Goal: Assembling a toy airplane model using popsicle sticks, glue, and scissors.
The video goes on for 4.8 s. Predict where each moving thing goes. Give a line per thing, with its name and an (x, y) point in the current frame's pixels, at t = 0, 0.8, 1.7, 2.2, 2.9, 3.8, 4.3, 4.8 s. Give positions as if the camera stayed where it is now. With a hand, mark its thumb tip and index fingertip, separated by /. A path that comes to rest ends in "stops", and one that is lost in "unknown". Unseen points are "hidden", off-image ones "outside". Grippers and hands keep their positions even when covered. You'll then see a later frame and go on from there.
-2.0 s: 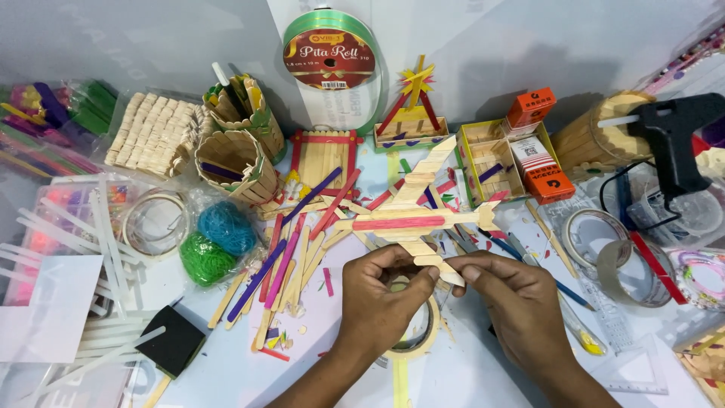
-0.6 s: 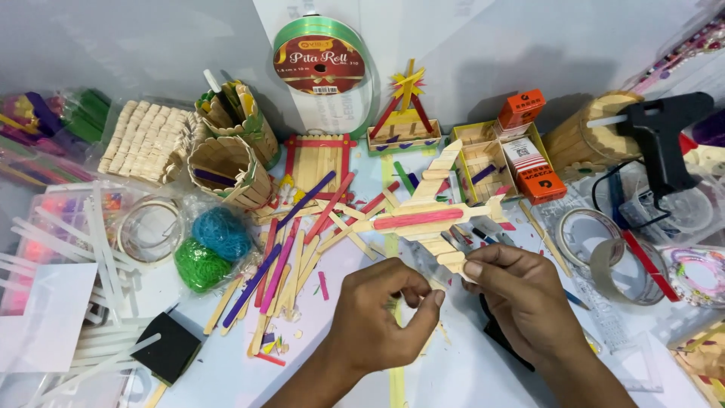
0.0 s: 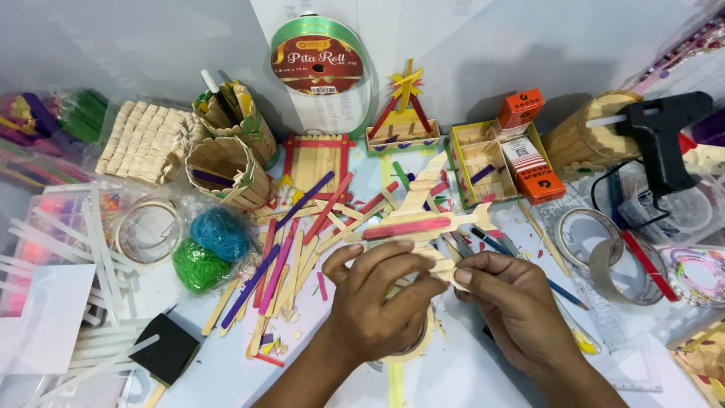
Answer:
popsicle stick airplane: (421, 226) (434, 218) (446, 219) (442, 218) (433, 207) (456, 236) (467, 235) (474, 229)
left hand: (427, 278)/(442, 287) (437, 272)/(432, 276) (419, 277)/(414, 285) (414, 277)/(419, 280) (413, 265)/(412, 272) (419, 302)/(416, 311) (421, 292)/(424, 296) (426, 285)/(429, 286)
right hand: (457, 275)/(453, 270) (448, 276)/(446, 267) (478, 250)/(473, 232) (466, 255)/(463, 242) (473, 271)/(473, 266) (442, 292)/(425, 284) (430, 293)/(426, 279) (435, 284)/(429, 270)

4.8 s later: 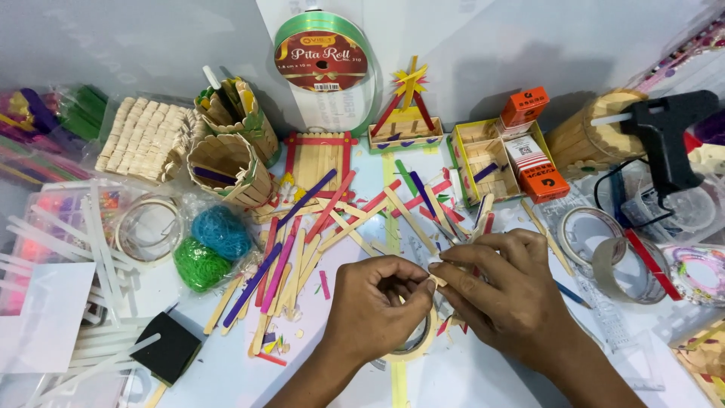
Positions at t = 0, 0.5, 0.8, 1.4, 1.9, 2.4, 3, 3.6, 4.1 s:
popsicle stick airplane: (479, 229) (479, 232) (482, 232) (489, 240) (499, 238) (497, 235) (423, 237) stops
small white glue bottle: hidden hidden hidden hidden hidden hidden hidden (517, 218) (443, 260)
left hand: (430, 285)/(433, 286) (422, 286)/(427, 287) (423, 287)/(426, 289) (433, 296)/(427, 295) (431, 301)/(427, 302) (428, 296)/(422, 299) (378, 262)/(382, 262) (382, 259)/(385, 262) (385, 265)/(386, 271)
right hand: (439, 284)/(434, 270) (432, 283)/(432, 266) (431, 287)/(434, 278) (438, 292)/(442, 272) (441, 295)/(445, 293) (438, 298)/(438, 284) (558, 220)/(548, 200) (505, 224)/(522, 212) (443, 273)/(438, 245)

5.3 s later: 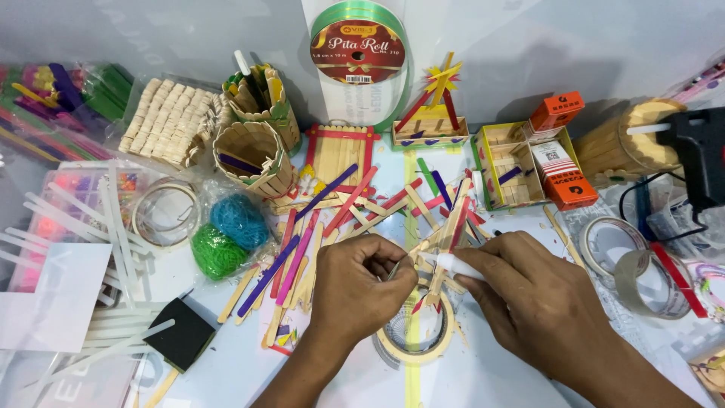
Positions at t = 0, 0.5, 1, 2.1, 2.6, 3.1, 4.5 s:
popsicle stick airplane: (449, 238) (443, 243) (436, 255) (449, 247) (451, 249) (451, 251) (456, 273)
small white glue bottle: (462, 266) (501, 253) (511, 253) (568, 212) (534, 183) (526, 185) (526, 185)
left hand: (408, 267)/(412, 266) (408, 262)/(408, 266) (394, 263)/(397, 267) (403, 263)/(406, 265) (406, 266)/(406, 271) (408, 268)/(409, 272) (423, 256)/(420, 258)
right hand: (461, 278)/(458, 250) (487, 263)/(491, 233) (499, 260)/(501, 234) (550, 220)/(574, 216) (526, 188)/(543, 175) (509, 191)/(539, 164) (430, 272)/(446, 249)

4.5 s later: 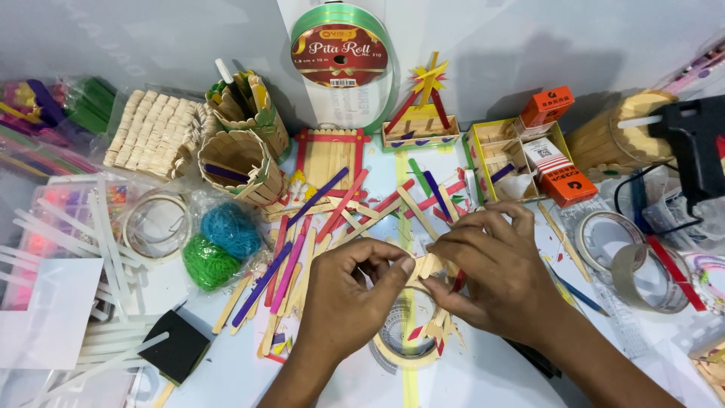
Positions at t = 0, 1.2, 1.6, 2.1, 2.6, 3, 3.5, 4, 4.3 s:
popsicle stick airplane: (446, 278) (458, 281) (456, 284) (475, 302) (481, 321) stops
left hand: (412, 262)/(410, 263) (405, 301)/(426, 250) (420, 267)/(425, 257) (403, 279)/(439, 271) (421, 282)/(434, 286) (433, 288)/(445, 274) (439, 296)/(443, 285) (435, 294)/(440, 295) (432, 287)/(441, 240)
right hand: (421, 278)/(435, 254) (438, 286)/(452, 257) (437, 282)/(450, 261) (442, 297)/(455, 268) (445, 307)/(445, 288) (449, 309)/(445, 293) (447, 310)/(436, 296) (443, 309)/(435, 301) (447, 300)/(436, 292)

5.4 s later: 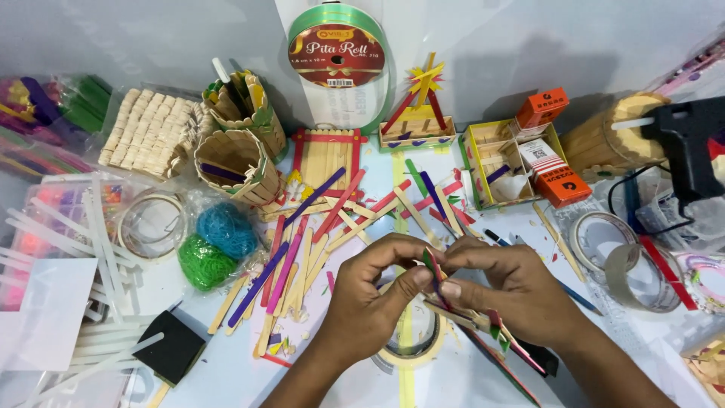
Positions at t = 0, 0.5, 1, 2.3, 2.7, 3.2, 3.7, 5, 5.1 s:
popsicle stick airplane: (462, 315) (446, 312) (426, 313) (415, 312) (414, 317) (421, 324) stops
small white glue bottle: (509, 188) (509, 188) (514, 188) (493, 224) (488, 240) (496, 245) (488, 252) (477, 256) (477, 256)
left hand: (428, 269)/(436, 260) (420, 258)/(432, 259) (420, 259)/(427, 227) (418, 259)/(421, 241) (418, 259)/(420, 251) (423, 267)/(431, 246) (425, 278)/(432, 253) (425, 273)/(426, 243) (425, 272)/(426, 244)
right hand: (443, 288)/(427, 276) (455, 276)/(447, 279) (520, 198)/(539, 174) (510, 226)/(499, 203) (497, 243)/(490, 223) (492, 267)/(487, 221) (496, 256)/(490, 243) (500, 257)/(489, 253) (499, 259)/(489, 254)

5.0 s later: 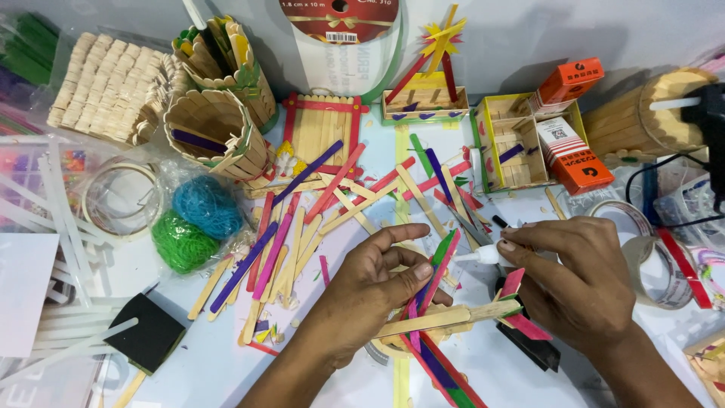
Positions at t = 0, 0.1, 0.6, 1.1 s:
right hand: (517, 254)/(504, 249) (516, 257)/(504, 251) (509, 270)/(507, 254) (504, 271)/(508, 258)

